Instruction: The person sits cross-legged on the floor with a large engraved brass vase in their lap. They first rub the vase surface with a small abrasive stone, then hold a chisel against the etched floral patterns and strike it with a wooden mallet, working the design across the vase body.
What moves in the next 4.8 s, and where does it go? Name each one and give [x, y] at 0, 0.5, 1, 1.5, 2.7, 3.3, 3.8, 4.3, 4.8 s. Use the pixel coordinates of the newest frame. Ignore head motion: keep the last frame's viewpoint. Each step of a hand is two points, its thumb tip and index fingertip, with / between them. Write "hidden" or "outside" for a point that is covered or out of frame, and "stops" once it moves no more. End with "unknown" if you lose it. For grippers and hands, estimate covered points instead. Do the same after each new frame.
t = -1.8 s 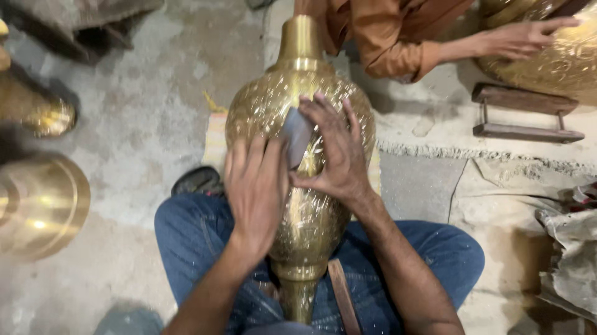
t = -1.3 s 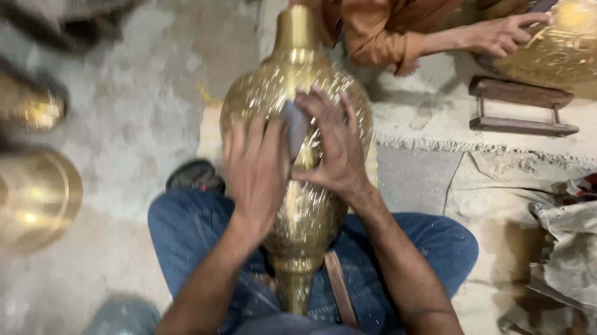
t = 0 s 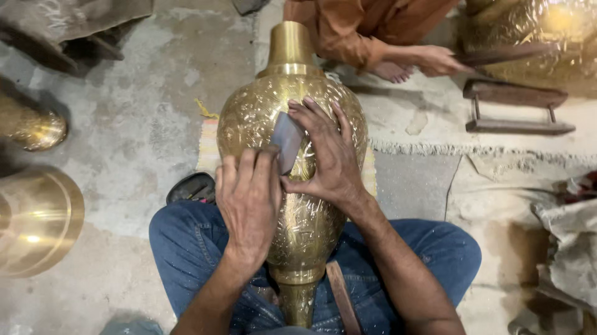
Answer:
gray abrasive stone: [285, 142] [292, 137] [285, 142] [291, 136] [291, 139] [295, 138] [249, 152] hidden hidden
wooden mallet stick: [343, 300] [343, 300] [343, 300] [343, 300] [343, 300] [343, 300] [343, 300] [343, 300] [406, 240]
left hand: [276, 151]/[272, 135] [278, 145]/[273, 126] [275, 154]/[270, 140] [277, 145]/[270, 127] [275, 148]/[277, 131] [283, 137]/[282, 122] [255, 175]/[232, 155] [237, 179]/[219, 171] [266, 117]/[265, 101]
right hand: [274, 186]/[296, 110] [273, 188]/[296, 112] [271, 189]/[292, 111] [273, 184]/[306, 100] [272, 187]/[300, 105] [274, 194]/[306, 103] [264, 201]/[298, 124] [339, 303]/[364, 285] [395, 251]/[414, 232]

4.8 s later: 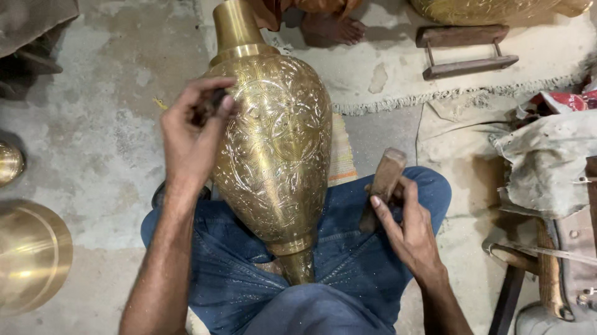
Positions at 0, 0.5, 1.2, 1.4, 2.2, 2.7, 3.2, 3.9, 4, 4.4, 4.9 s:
wooden mallet stick: [382, 190] [352, 116] [329, 62] [326, 53] [348, 42] [363, 39] [381, 32] [382, 36] [373, 42] [328, 71] [390, 49]
small dark metal chisel: [215, 100] [272, 76] [278, 83] [278, 83] [282, 83] stops
left hand: [230, 103]/[225, 87] [274, 88]/[268, 70] [277, 98]/[276, 77] [280, 100]/[277, 74] [280, 97]/[277, 77] [281, 97]/[278, 74] [280, 96]/[277, 74] [283, 96]/[279, 71] stops
right hand: [376, 202]/[390, 182] [344, 151]/[359, 125] [340, 97]/[345, 72] [342, 92]/[344, 60] [346, 79]/[350, 68] [345, 74]/[353, 55] [359, 60]/[359, 46] [361, 64]/[359, 58] [349, 70]/[354, 67] [346, 94]/[349, 85] [355, 74]/[364, 61]

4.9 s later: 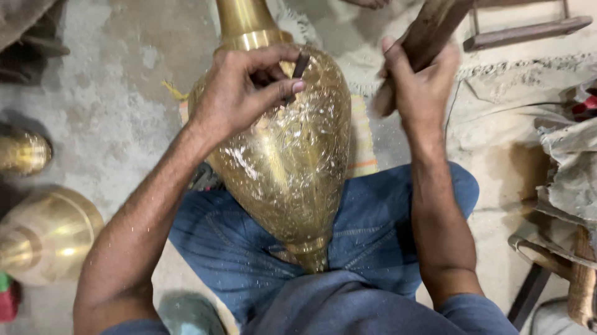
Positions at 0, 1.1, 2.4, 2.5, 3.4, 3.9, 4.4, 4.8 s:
wooden mallet stick: [425, 39] [369, 60] [384, 60] [466, 59] [470, 33] [409, 46] [356, 72] [352, 65]
right hand: [381, 58]/[393, 43] [376, 82]/[384, 73] [384, 86]/[390, 71] [405, 65]/[412, 65] [423, 53]/[455, 29] [374, 72]/[387, 53] [375, 87]/[379, 69] [371, 81]/[377, 64]

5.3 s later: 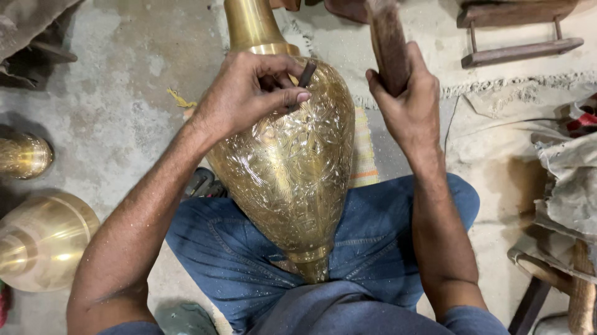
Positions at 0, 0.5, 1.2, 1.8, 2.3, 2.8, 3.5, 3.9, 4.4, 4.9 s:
wooden mallet stick: [390, 47] [370, 64] [356, 75] [382, 55] [440, 33] [444, 46] [354, 77] [353, 78] [387, 69] [352, 79]
right hand: [372, 71]/[390, 50] [371, 93]/[378, 58] [370, 95]/[378, 72] [365, 88]/[372, 62] [407, 41]/[430, 26] [401, 46]/[411, 38] [365, 94]/[366, 69] [366, 97]/[371, 77] [368, 98]/[371, 81] [370, 96]/[372, 75]

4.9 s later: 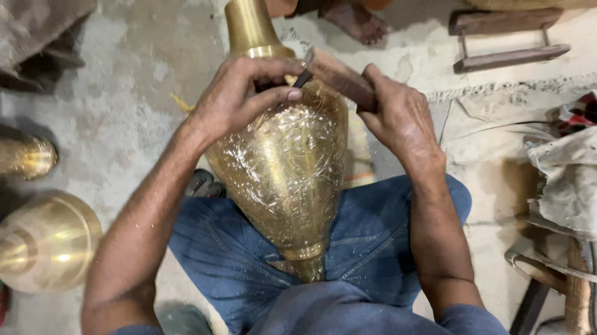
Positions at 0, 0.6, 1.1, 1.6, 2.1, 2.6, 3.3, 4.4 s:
wooden mallet stick: [346, 81] [367, 49] [360, 21] [362, 24] [357, 24] [371, 28] [349, 21] [357, 24]
small dark metal chisel: [300, 81] [285, 83] [284, 75] [283, 71] stops
left hand: [296, 95]/[300, 72] [290, 92]/[280, 80] [290, 86]/[279, 74] [290, 84]/[279, 72] [291, 81]/[280, 69] [292, 82]/[281, 70] [290, 80]/[279, 65] [290, 80]/[281, 62]
right hand: [364, 97]/[365, 77] [365, 50]/[364, 38] [342, 34]/[350, 4] [354, 41]/[345, 3] [339, 44]/outside [350, 41]/[350, 15] [345, 43]/[347, 4] [358, 48]/[360, 21]

